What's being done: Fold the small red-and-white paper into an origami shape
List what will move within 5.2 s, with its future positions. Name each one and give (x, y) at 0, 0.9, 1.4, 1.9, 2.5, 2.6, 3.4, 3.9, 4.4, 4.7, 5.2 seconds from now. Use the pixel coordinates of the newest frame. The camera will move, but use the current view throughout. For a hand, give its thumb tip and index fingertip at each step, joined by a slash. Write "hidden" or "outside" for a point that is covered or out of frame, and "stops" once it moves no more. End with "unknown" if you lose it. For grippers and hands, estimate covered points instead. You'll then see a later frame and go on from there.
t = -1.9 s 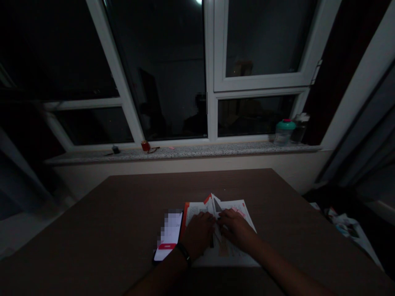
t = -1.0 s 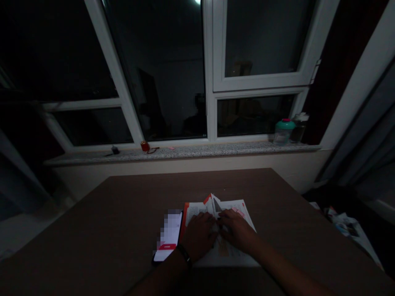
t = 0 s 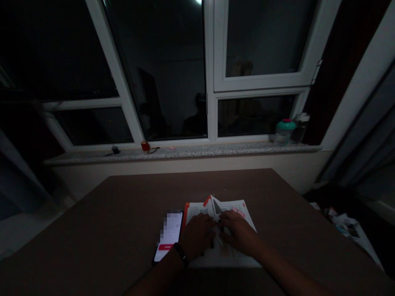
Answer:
left hand: (213, 234)/(218, 227) (210, 220)/(214, 226) (211, 231)/(214, 230) (214, 238)/(217, 227) (213, 238)/(218, 223) (213, 238)/(218, 223) (216, 241)/(219, 224) (211, 232)/(217, 228) stops
right hand: (223, 235)/(218, 229) (222, 243)/(218, 229) (222, 246)/(220, 237) (223, 238)/(218, 230) (225, 231)/(217, 225) (225, 231)/(216, 224) (224, 233)/(216, 225) (224, 232)/(219, 229) (225, 226)/(217, 225) (224, 239)/(217, 226) (228, 228)/(220, 222)

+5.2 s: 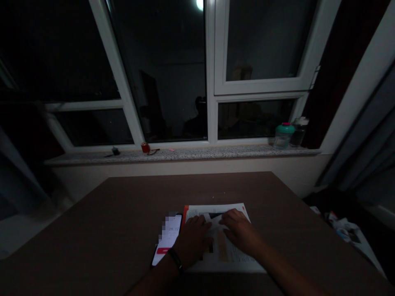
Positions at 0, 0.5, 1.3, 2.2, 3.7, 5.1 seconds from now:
left hand: (210, 239)/(214, 226) (213, 241)/(214, 229) (223, 246)/(221, 232) (223, 246)/(221, 216) (215, 246)/(219, 232) (212, 234)/(217, 233)
right hand: (228, 231)/(219, 225) (226, 232)/(220, 225) (227, 230)/(222, 223) (227, 230)/(219, 212) (226, 244)/(219, 229) (228, 238)/(217, 228)

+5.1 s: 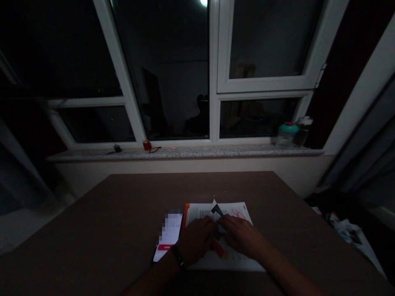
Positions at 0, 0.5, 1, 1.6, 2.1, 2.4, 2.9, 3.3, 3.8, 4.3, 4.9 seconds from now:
left hand: (212, 232)/(218, 231) (210, 233)/(217, 231) (204, 229)/(214, 222) (220, 252)/(220, 228) (222, 257)/(222, 229) (221, 252)/(223, 228) (214, 233)/(217, 221) (212, 229)/(215, 216) (221, 242)/(228, 238) (219, 240)/(221, 237) (229, 261)/(226, 242)
right hand: (229, 236)/(217, 227) (231, 230)/(221, 229) (233, 231)/(223, 231) (228, 242)/(222, 233) (228, 248)/(221, 232) (227, 250)/(220, 230) (224, 231)/(222, 229) (223, 221)/(222, 226) (222, 215)/(224, 222) (222, 221)/(220, 221) (227, 220)/(225, 220)

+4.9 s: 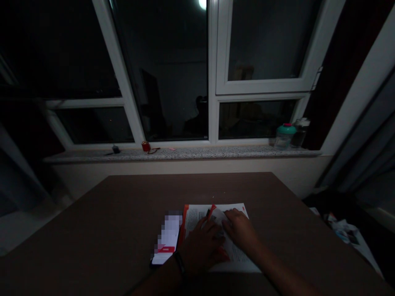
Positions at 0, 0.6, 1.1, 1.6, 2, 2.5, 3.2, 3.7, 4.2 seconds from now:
small red-and-white folded paper: (218, 228) (219, 227) (217, 225) (215, 222) stops
left hand: (229, 262)/(225, 244) (231, 269)/(229, 242) (228, 265)/(227, 242) (225, 263)/(225, 239) (222, 263)/(223, 237) (222, 265)/(223, 236) (223, 270)/(222, 246) (221, 277)/(221, 250) (220, 280)/(222, 251)
right hand: (226, 221)/(224, 221) (229, 222)/(224, 217) (226, 222)/(223, 217) (231, 232)/(221, 229) (231, 234)/(217, 228) (231, 236)/(217, 224) (231, 238)/(217, 228) (232, 236)/(216, 232) (229, 235)/(216, 235)

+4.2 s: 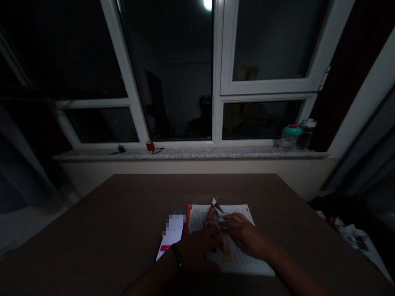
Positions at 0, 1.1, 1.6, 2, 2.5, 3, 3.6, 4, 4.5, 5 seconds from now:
left hand: (223, 281)/(225, 252) (219, 278)/(224, 252) (221, 271)/(223, 251) (222, 274)/(224, 251) (220, 271)/(224, 251) (220, 270)/(224, 252) (221, 262)/(220, 252) (221, 260)/(224, 248) (222, 272)/(226, 249) (225, 278)/(227, 250)
right hand: (232, 236)/(219, 235) (235, 235)/(218, 230) (235, 231)/(224, 227) (234, 229)/(221, 221) (235, 223)/(224, 219) (235, 225)/(227, 226) (233, 224)/(233, 226) (232, 224)/(233, 227) (232, 230)/(224, 227) (230, 229)/(222, 227)

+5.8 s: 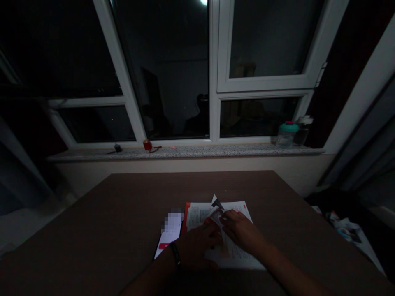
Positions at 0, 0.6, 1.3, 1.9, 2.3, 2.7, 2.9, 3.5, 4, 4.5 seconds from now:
small red-and-white folded paper: (217, 218) (217, 218) (217, 219) (218, 219) (218, 218) (218, 219) (217, 220) (215, 226) (211, 232) (211, 231)
left hand: (221, 278)/(225, 247) (221, 281)/(227, 247) (222, 271)/(226, 244) (223, 275)/(223, 252) (221, 275)/(223, 252) (223, 278)/(224, 253) (223, 276)/(225, 252) (210, 227)/(208, 226) (206, 224)/(202, 228) (204, 221)/(203, 225)
right hand: (226, 228)/(219, 224) (223, 243)/(218, 224) (227, 234)/(221, 227) (228, 225)/(223, 224) (230, 220)/(222, 223) (230, 223)/(222, 220) (229, 224)/(220, 221) (224, 230)/(216, 233) (219, 237)/(214, 240) (218, 235)/(212, 237)

